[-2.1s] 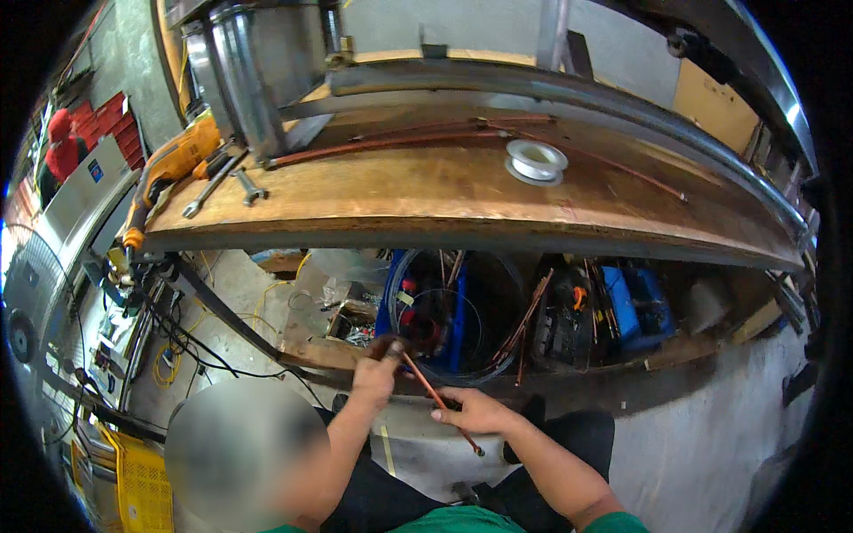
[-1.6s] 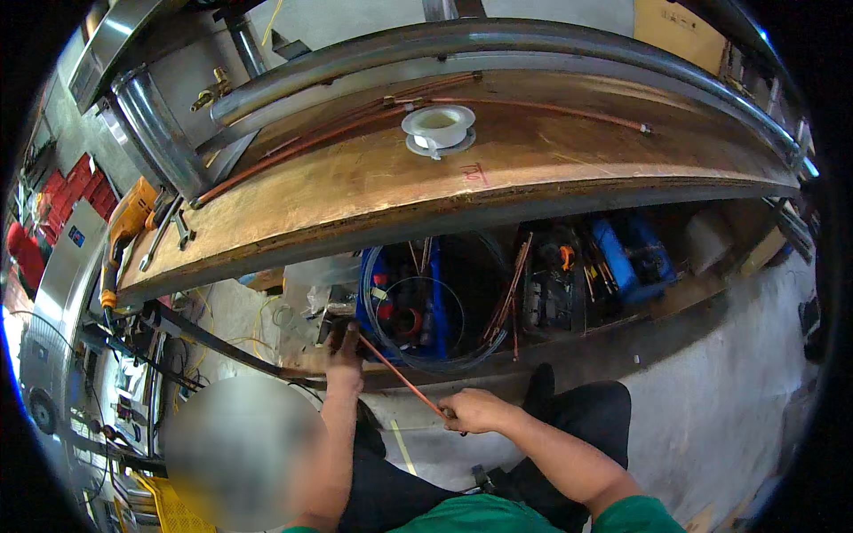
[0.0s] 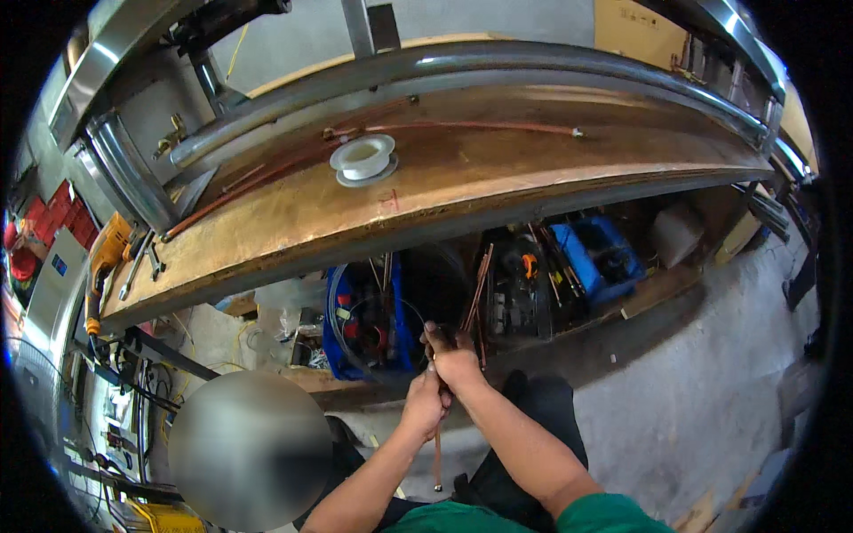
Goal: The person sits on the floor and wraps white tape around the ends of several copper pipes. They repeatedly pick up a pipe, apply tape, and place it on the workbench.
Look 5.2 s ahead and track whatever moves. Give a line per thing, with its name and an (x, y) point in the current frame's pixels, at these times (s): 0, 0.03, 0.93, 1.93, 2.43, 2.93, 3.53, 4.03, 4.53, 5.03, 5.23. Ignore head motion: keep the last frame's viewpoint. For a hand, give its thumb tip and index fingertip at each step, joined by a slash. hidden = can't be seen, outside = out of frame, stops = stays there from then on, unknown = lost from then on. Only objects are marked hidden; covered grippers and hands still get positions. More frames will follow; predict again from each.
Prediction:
copper pipe with end nuts: (437, 426) (438, 426) (464, 341) (411, 367) (390, 391) (351, 367) (437, 118) stops
copper pipe: hidden hidden hidden hidden hidden hidden hidden hidden (472, 294) (492, 281) (476, 282)
left hand: (426, 364)/(442, 384) (428, 362)/(443, 382) (410, 419)/(393, 376) (286, 416)/(310, 388) (262, 413)/(284, 401) (181, 392)/(193, 367) (360, 414)/(352, 399) (372, 419)/(360, 411) (362, 426)/(351, 414) (364, 414)/(354, 399) (367, 408)/(355, 394)
right hand: (419, 330)/(419, 341) (420, 326)/(421, 337) (531, 293)/(524, 288) (505, 307)/(502, 314) (498, 352)/(494, 343) (534, 339)/(531, 317) (544, 108)/(557, 103) (455, 328)/(459, 320) (451, 329)/(461, 322) (487, 292)/(484, 297) (462, 291)/(460, 289)

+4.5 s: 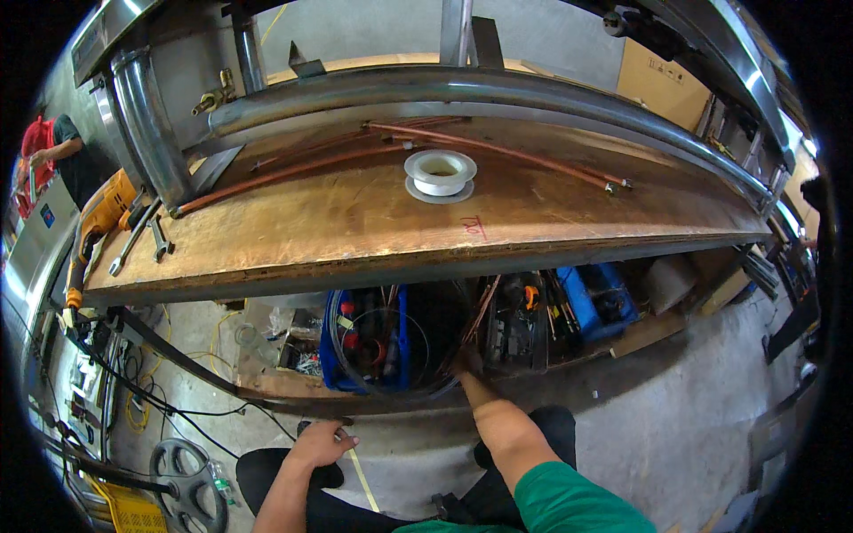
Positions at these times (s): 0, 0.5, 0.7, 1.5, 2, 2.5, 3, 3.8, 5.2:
copper pipe: (477, 320) (504, 311) (488, 309) (398, 380) (347, 417) (350, 434) (387, 466) (396, 404) (380, 422)
roll of white tape: (440, 175) (440, 175) (440, 175) (440, 175) (440, 175) (475, 308) (434, 384) (437, 396) (439, 395)
left hand: (358, 441)/(346, 427) (361, 428)/(351, 412) (365, 424)/(353, 407) (376, 360)/(378, 349) (334, 349)/(362, 357) (338, 356)/(366, 358) (392, 403)/(401, 408) (429, 397)/(414, 393) (417, 393)/(414, 396)
right hand: (451, 351)/(462, 345) (497, 321)/(494, 326) (472, 316)/(470, 315) (417, 443)/(415, 412) (512, 253)/(513, 210) (470, 351)/(494, 314) (440, 356)/(422, 361) (447, 376)/(428, 377) (422, 392)/(435, 386)

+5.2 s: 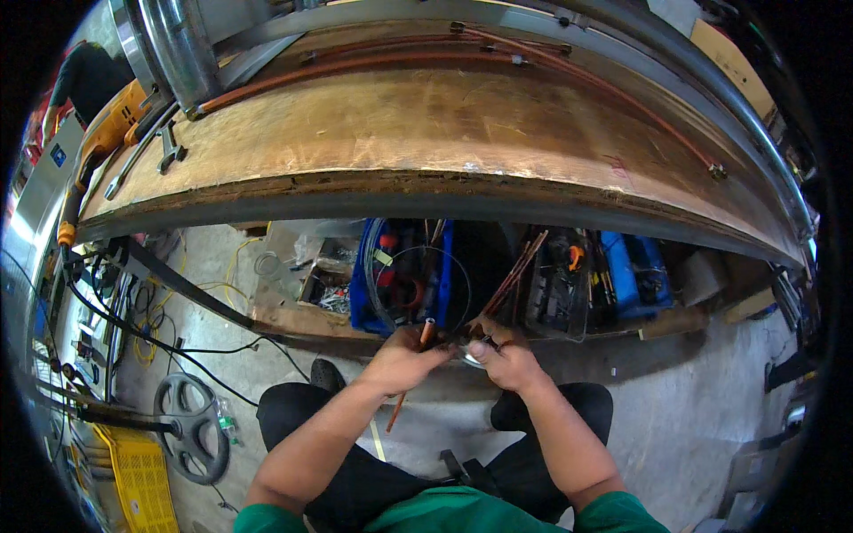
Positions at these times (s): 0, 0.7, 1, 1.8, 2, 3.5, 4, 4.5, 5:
copper pipe: (408, 378) (405, 378) (415, 362) (421, 357) (423, 355) (436, 341) (443, 341) (417, 353) (409, 359)
roll of white tape: (476, 353) (462, 343) (470, 335) (471, 333) (473, 333) (480, 320) (486, 320) (462, 332) (460, 341)
left hand: (454, 349)/(448, 351) (437, 329)/(436, 325) (441, 339)/(443, 322) (437, 343)/(433, 326) (440, 346)/(443, 329) (447, 333)/(449, 311) (438, 335)/(445, 308) (436, 333)/(441, 322) (437, 335)/(435, 320)
right hand: (462, 349)/(471, 342) (456, 349)/(451, 336) (456, 337)/(456, 326) (457, 331)/(456, 321) (461, 329)/(459, 318) (464, 321)/(468, 312) (468, 323)/(463, 313) (453, 336)/(450, 321) (452, 341)/(446, 331)

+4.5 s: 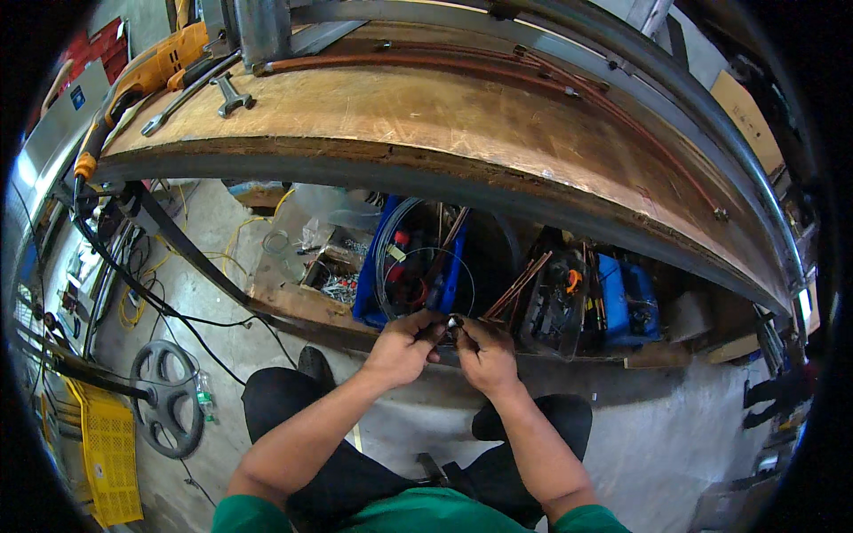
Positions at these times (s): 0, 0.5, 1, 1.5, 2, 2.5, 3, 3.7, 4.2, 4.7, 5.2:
copper pipe: (420, 349) (412, 353) (410, 357) (406, 359) (403, 362) (398, 369) (392, 374) (390, 382) (392, 383) (391, 384) (398, 383)
left hand: (441, 331)/(447, 322) (443, 333)/(442, 319) (448, 339)/(443, 330) (439, 330)/(437, 332) (443, 334)/(436, 330) (439, 341)/(435, 326) (435, 336)/(432, 334) (436, 333)/(434, 332) (436, 332)/(433, 331) stops

